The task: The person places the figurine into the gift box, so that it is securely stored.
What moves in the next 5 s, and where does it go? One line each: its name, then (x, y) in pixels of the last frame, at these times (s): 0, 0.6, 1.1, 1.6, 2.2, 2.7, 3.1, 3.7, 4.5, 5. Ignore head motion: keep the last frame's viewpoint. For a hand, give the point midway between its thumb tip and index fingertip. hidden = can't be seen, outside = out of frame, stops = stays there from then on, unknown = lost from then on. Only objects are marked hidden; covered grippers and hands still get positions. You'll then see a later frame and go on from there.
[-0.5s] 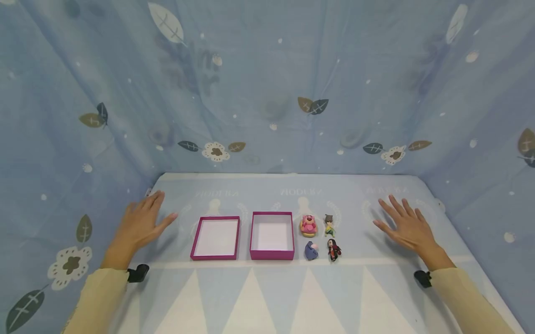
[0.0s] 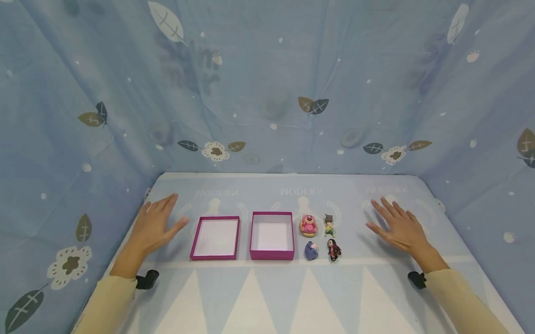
left hand: (179, 208) (218, 223) (240, 230) (249, 235) (253, 239) stops
right hand: (369, 214) (354, 215) (339, 218) (332, 222) (325, 225) stops

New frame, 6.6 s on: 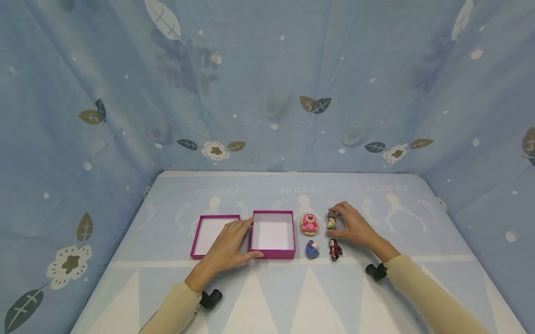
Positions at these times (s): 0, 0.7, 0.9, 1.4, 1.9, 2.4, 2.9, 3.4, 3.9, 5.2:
gray-headed figurine in yellow and green: (331, 221) (328, 217) (327, 215) (321, 213) (311, 211) (303, 212) (294, 216) (290, 219) (289, 220) (282, 224)
right hand: (325, 222) (322, 219) (322, 218) (316, 215) (307, 214) (298, 215) (288, 218) (284, 222) (283, 222) (276, 227)

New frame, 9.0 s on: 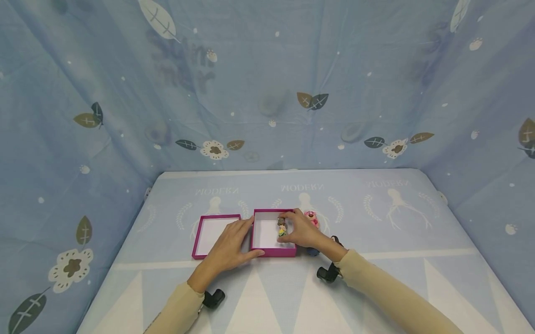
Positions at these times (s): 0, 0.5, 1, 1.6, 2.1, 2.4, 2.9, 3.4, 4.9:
right hand: (275, 229) (275, 230) (276, 231) (277, 232) (277, 232) (278, 232) (279, 233) (280, 233) (287, 219)

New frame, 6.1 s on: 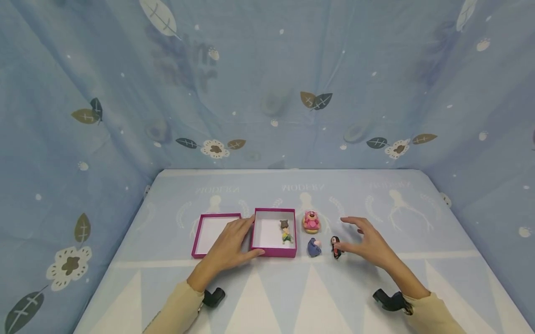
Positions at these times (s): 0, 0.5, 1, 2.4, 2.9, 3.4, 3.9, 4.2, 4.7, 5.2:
black-haired figurine in black and red: (337, 247) (337, 247) (337, 247) (336, 245) (337, 246) (338, 245) (338, 243) (339, 241) (337, 232) (334, 228)
right hand: (337, 233) (337, 235) (334, 236) (332, 248) (332, 249) (332, 248) (333, 246) (335, 243) (334, 235) (330, 231)

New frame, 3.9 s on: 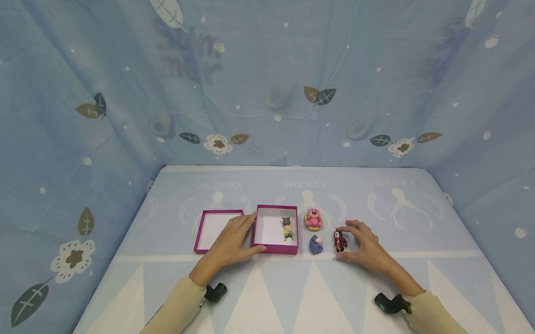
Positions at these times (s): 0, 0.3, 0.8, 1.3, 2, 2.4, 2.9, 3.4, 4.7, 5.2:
black-haired figurine in black and red: (340, 241) (342, 239) (341, 230) (337, 226) (323, 221) (315, 217) (308, 214) (299, 213) (284, 221) (281, 226)
right hand: (335, 244) (337, 241) (336, 233) (333, 229) (317, 223) (309, 219) (302, 215) (294, 216) (278, 224) (276, 229)

